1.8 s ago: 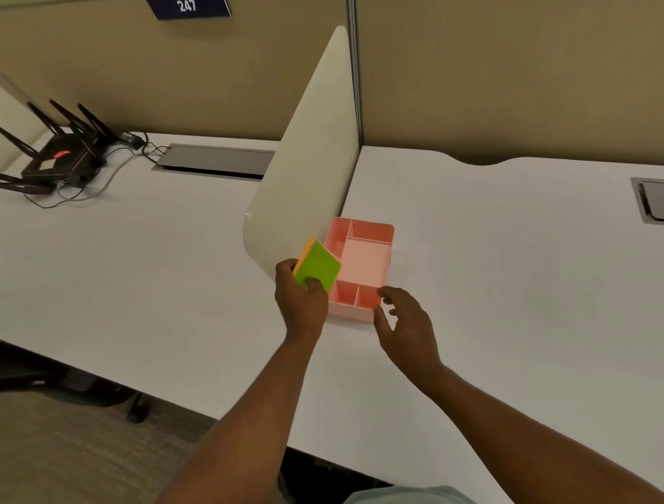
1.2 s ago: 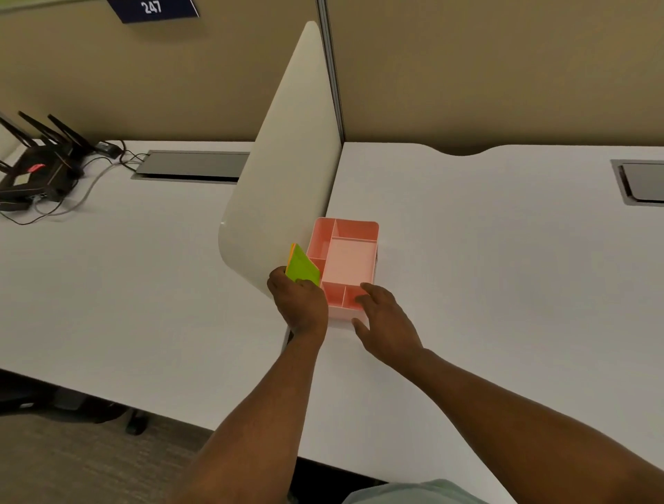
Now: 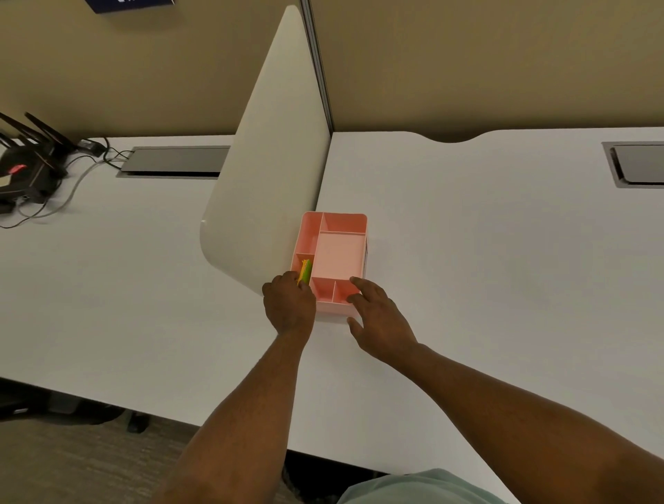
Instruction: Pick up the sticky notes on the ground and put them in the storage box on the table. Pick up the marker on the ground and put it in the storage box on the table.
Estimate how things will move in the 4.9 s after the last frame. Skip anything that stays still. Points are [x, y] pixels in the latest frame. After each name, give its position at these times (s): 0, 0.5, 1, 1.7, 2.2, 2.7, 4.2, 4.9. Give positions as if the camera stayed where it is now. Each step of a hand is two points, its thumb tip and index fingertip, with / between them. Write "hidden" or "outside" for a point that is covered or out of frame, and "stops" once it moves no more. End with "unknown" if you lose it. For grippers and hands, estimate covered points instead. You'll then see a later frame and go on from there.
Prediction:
left hand: [303, 278]/[295, 277] [293, 285]/[289, 279] [304, 316]/[297, 294] outside/[286, 481] outside outside outside outside
right hand: [346, 318]/[347, 291] [344, 320]/[347, 288] [342, 339]/[361, 295] outside outside outside outside outside

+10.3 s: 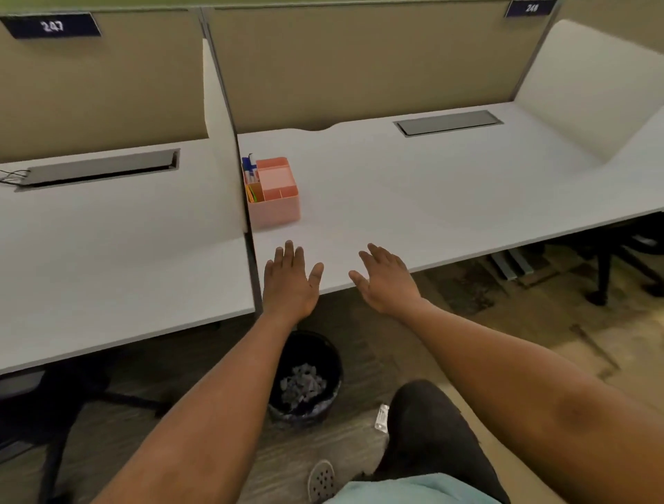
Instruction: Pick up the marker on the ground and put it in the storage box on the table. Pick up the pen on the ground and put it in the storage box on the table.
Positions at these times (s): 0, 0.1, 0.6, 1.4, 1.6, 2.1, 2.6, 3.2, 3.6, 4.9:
gray pen: [389, 490] [389, 490] [389, 490] [389, 490] [389, 490] [389, 487] [393, 470] [389, 471] [388, 469] [391, 455]
pen with yellow cap: [403, 485] [403, 485] [403, 485] [403, 485] [403, 485] [400, 495] [399, 463] [404, 475] [403, 472] [391, 440]
pair of long striped pencils: [429, 477] [429, 477] [429, 477] [429, 477] [429, 477] [430, 475] [427, 479] [431, 502] [424, 488] [396, 393]
short striped pencil: [401, 469] [401, 469] [401, 469] [401, 469] [401, 469] [401, 469] [401, 469] [401, 468] [400, 472] [390, 397]
left hand: [317, 264]/[296, 245] [324, 275]/[304, 256] [369, 339]/[357, 322] [395, 476]/[392, 476] [390, 494]/[392, 483] [393, 492]/[395, 488] [395, 476]/[395, 469] [391, 471]/[400, 459] [394, 469]/[397, 462] [391, 440]/[392, 435]
right hand: [353, 272]/[363, 250] [363, 278]/[373, 258] [405, 332]/[408, 319] [434, 467]/[435, 469] [426, 486]/[427, 490] [432, 478]/[439, 476] [428, 481]/[433, 480] [430, 499]/[432, 498] [422, 485]/[428, 490] [394, 402]/[400, 399]

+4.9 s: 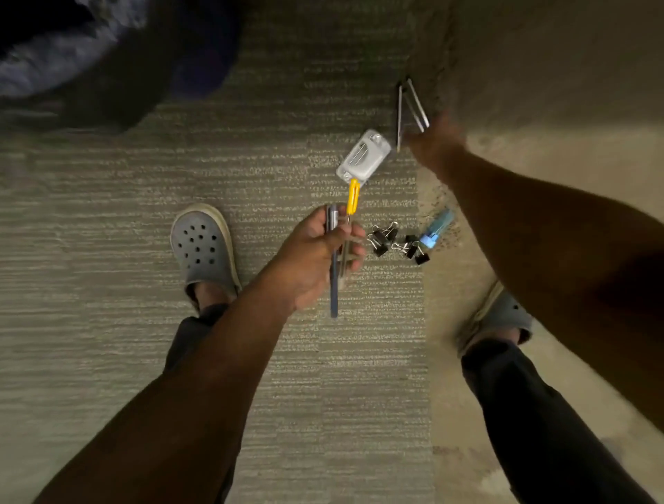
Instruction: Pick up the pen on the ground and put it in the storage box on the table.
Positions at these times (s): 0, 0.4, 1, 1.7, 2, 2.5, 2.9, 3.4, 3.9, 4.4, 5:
gray pen: [333, 260] [322, 237] hidden hidden hidden hidden hidden hidden hidden hidden hidden
pen with yellow cap: [349, 223] [330, 196] hidden hidden hidden hidden hidden hidden hidden hidden hidden
short striped pencil: [399, 117] [428, 54] hidden hidden hidden hidden hidden hidden hidden hidden hidden
left hand: [348, 225]/[356, 215] [336, 204]/[342, 194] unknown

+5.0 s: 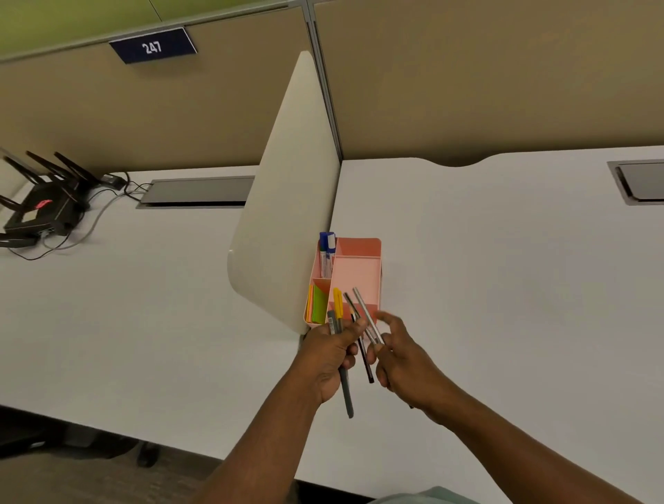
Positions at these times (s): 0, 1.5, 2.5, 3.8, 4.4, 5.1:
gray pen: [341, 364] [324, 293] [328, 302] [335, 310] [327, 313] [327, 313]
pen with yellow cap: [340, 321] [321, 279] [331, 294] [338, 306] [332, 314] [332, 314]
pair of long striped pencils: [375, 333] [371, 278] [378, 285] [351, 300] [346, 306] [346, 306]
left hand: [366, 320]/[363, 326] [335, 267]/[326, 283] [341, 293]/[332, 294] [316, 294]/[315, 289] [326, 397]/[308, 353] outside
right hand: [375, 346]/[367, 313] [360, 273]/[356, 283] [360, 293]/[364, 292] [356, 303]/[364, 288] [358, 397]/[378, 351] outside

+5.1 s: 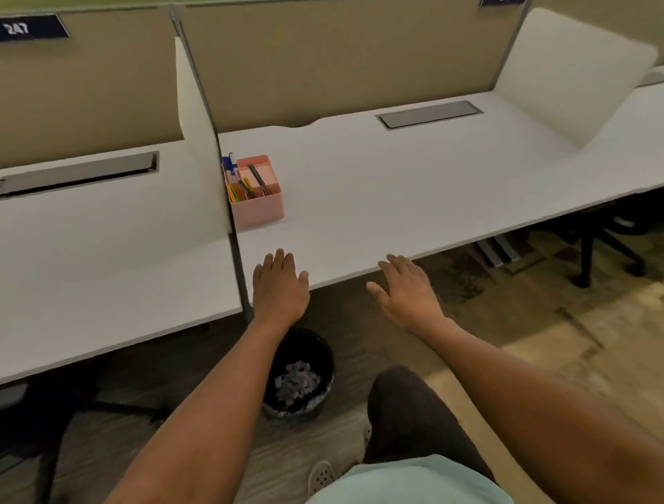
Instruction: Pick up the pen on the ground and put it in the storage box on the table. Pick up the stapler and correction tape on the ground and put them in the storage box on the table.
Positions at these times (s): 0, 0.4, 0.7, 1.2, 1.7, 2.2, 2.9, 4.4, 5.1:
light gray stapler: hidden [380, 408] [380, 408] [380, 408] [381, 405] [389, 414] [333, 327] [259, 164] [261, 170]
blue correction tape: hidden [423, 429] [423, 429] [423, 429] [426, 428] [417, 409] [357, 300] [294, 138] [258, 151]
left hand: [302, 269]/[288, 251] [341, 326]/[339, 320] [376, 372]/[373, 372] [392, 419]/[382, 413] [382, 412]/[376, 409] [386, 416]/[383, 409] [324, 315]/[325, 317] [266, 154]/[256, 147] [263, 157]/[246, 151]
right hand: [370, 283]/[381, 261] [419, 334]/[419, 334] [442, 359]/[443, 366] [441, 431]/[438, 419] [425, 437]/[424, 423] [412, 413]/[412, 407] [352, 304]/[347, 315] [292, 136]/[296, 133] [254, 155]/[255, 151]

